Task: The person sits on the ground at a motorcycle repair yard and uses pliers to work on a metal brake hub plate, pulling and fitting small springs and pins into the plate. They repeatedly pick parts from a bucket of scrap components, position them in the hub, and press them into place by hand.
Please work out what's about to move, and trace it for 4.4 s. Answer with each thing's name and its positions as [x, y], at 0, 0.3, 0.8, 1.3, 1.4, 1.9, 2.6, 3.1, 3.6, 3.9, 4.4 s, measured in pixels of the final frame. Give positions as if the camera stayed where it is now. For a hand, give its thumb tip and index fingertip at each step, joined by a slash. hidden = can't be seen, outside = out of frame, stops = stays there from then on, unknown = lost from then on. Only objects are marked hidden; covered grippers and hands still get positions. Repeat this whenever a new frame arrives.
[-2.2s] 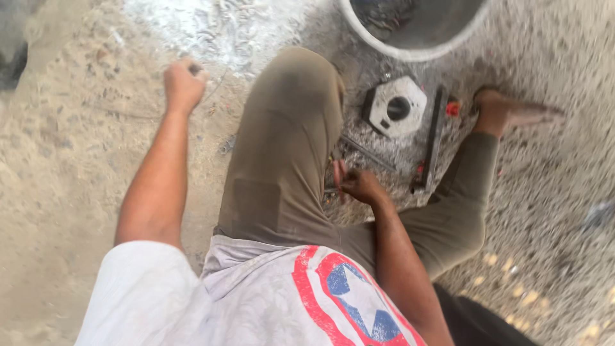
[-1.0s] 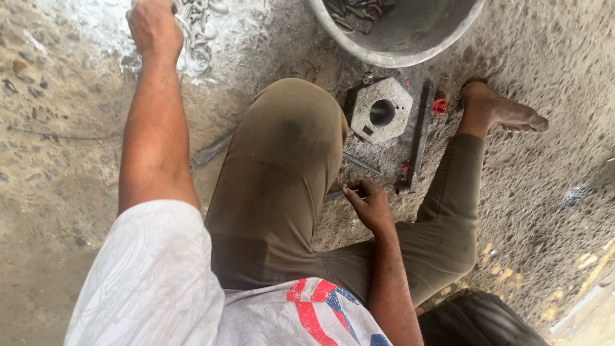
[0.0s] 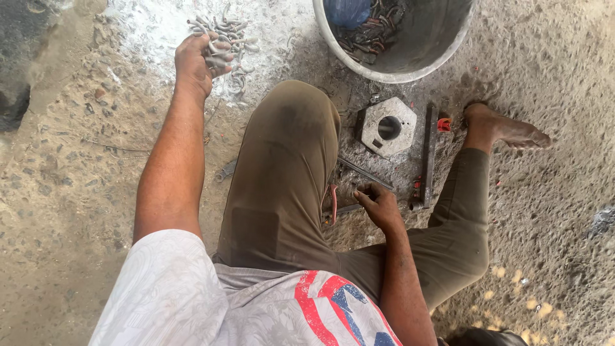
metal-handled hammer: [361, 172] [361, 172] [361, 172] [361, 172] [361, 172] [365, 168] [362, 164] [388, 161] [415, 143] [388, 139] [388, 141]
small curved metal piece: [217, 56] [217, 57] [190, 41] [368, 103] [400, 114] [359, 118] [355, 117] [352, 117] [355, 124] stops
left hand: [206, 39]/[215, 34] [214, 40]/[216, 38] [210, 36]/[208, 31] [388, 106]/[384, 103] [395, 121]/[393, 113] [360, 127]/[364, 114] [359, 118]/[355, 105] [357, 119]/[357, 111] [355, 129]/[355, 123] stops
right hand: [357, 194]/[362, 192] [357, 192]/[362, 190] [351, 191]/[358, 190] [346, 183]/[354, 180] [342, 180]/[350, 175] [350, 178]/[355, 165] [342, 173]/[353, 177] [362, 166]/[363, 178] [392, 162]/[388, 178] [372, 150]/[368, 164] [371, 149]/[368, 164]

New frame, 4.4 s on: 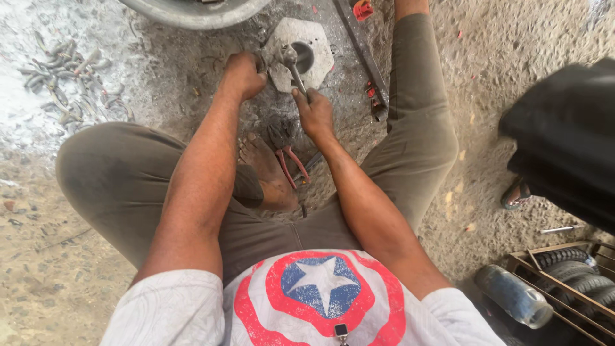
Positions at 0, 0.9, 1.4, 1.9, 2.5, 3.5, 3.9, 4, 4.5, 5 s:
metal-handled hammer: [295, 72] [300, 70] [301, 70] [302, 69] [304, 133] [299, 128] stops
small curved metal piece: [262, 63] [266, 67] [265, 63] [269, 60] [292, 54] [288, 63] [254, 72] [283, 55] hidden hidden
left hand: [265, 72]/[264, 66] [260, 63]/[263, 70] [260, 65]/[261, 72] [262, 63]/[260, 66] [277, 68]/[272, 65] [273, 73]/[267, 53] [267, 74]/[258, 63] [270, 70]/[260, 58] [271, 69]/[266, 50] [264, 63]/[257, 60]
right hand: [293, 85]/[301, 102] [297, 85]/[303, 99] [298, 86]/[299, 97] [297, 84]/[300, 97] [286, 133]/[293, 131] [274, 123]/[278, 120] [280, 119]/[286, 114] [284, 118]/[289, 111] [287, 119]/[293, 110] [283, 118]/[290, 114]

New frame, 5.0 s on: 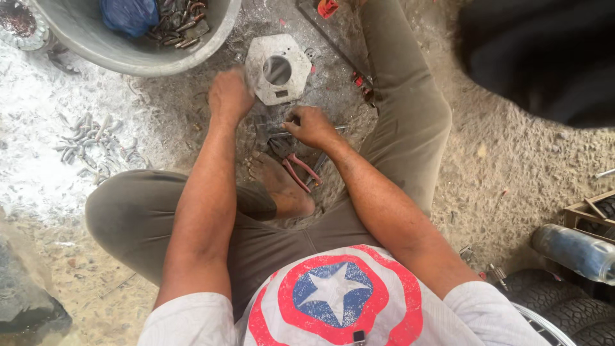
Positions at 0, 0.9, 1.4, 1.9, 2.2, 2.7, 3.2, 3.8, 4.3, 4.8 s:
small curved metal piece: hidden [250, 83] [249, 88] [262, 82] [275, 63] [286, 66] [289, 70] [285, 74] [284, 75] [279, 76]
left hand: [252, 81]/[246, 80] [253, 82]/[244, 78] [253, 84]/[244, 79] [254, 84]/[246, 78] [266, 66]/[258, 56] [279, 69]/[271, 61] [281, 76]/[278, 68] [285, 77]/[279, 71] [277, 77]/[278, 73] [270, 77]/[274, 83]
right hand: [283, 126]/[288, 121] [280, 114]/[288, 107] [279, 116]/[286, 111] [279, 114]/[284, 106] [288, 88]/[292, 82] [302, 74]/[302, 68] [297, 74]/[300, 62] [293, 74]/[297, 71] [294, 76]/[287, 83] [291, 84]/[292, 76]

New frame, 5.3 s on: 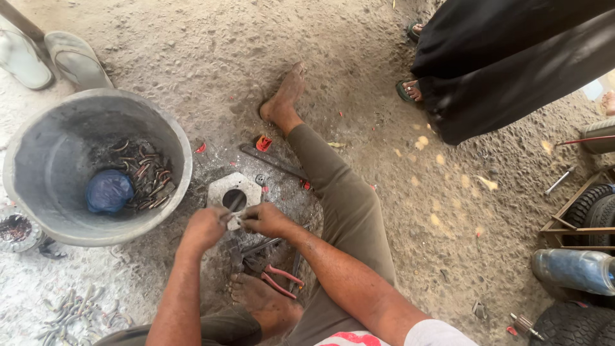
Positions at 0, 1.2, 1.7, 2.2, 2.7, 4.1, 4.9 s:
small curved metal piece: [236, 216] [232, 197] [237, 201] [240, 215] [243, 203] [215, 226] [233, 202]
left hand: [226, 219]/[229, 220] [196, 229]/[197, 222] [201, 230]/[198, 226] [200, 235]/[200, 230] [201, 236]/[201, 235] [211, 218]/[212, 215] [217, 206]/[208, 203]
right hand: [242, 225]/[240, 223] [231, 209]/[228, 198] [241, 212]/[241, 210] [240, 217]/[238, 209] [230, 206]/[229, 196] [218, 227]/[220, 215] [233, 208]/[237, 203]

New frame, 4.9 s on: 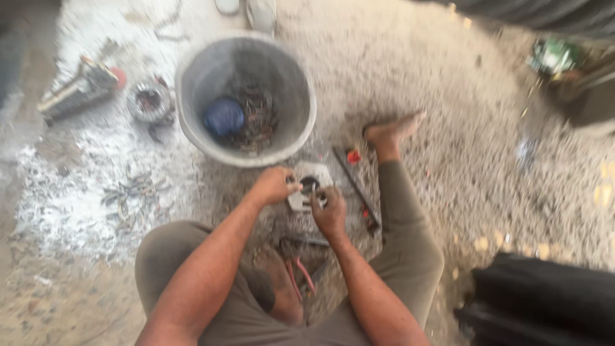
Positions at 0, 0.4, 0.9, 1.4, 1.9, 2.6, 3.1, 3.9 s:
small curved metal piece: [314, 191] [314, 199] [323, 188] [321, 206] [313, 193] [326, 190] [339, 182] [318, 195]
left hand: [301, 186]/[293, 179] [322, 104]/[293, 42] [294, 173]/[287, 150] [290, 198]/[287, 183] [293, 198]/[291, 185] [323, 191]/[325, 188] [314, 175]/[319, 165] [296, 178]/[298, 174]
right hand: [311, 196]/[316, 194] [309, 198]/[314, 199] [326, 191]/[328, 189] [315, 208]/[319, 209] [313, 200]/[316, 199] [324, 196]/[329, 194] [336, 182]/[339, 181] [319, 195]/[322, 193]

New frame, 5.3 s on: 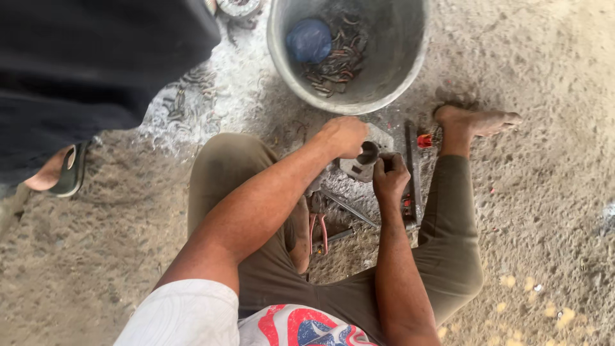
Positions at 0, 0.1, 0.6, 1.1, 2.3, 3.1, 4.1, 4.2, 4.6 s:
small curved metal piece: [378, 157] [376, 157] [371, 161] [366, 164] [388, 153] [364, 158] [366, 158] [379, 147] [370, 166]
left hand: [351, 147]/[353, 142] [351, 150]/[347, 145] [347, 153]/[345, 143] [341, 155]/[339, 143] [368, 160]/[371, 149] [360, 145]/[358, 137] [355, 143]/[353, 139] [362, 145]/[359, 139] [347, 151]/[342, 137]
right hand: [379, 158]/[381, 155] [372, 158]/[373, 159] [368, 158]/[370, 159] [365, 164]/[369, 163] [394, 163]/[399, 161] [371, 158]/[373, 158] [374, 152]/[377, 151] [378, 149]/[381, 147] [372, 169]/[373, 170]

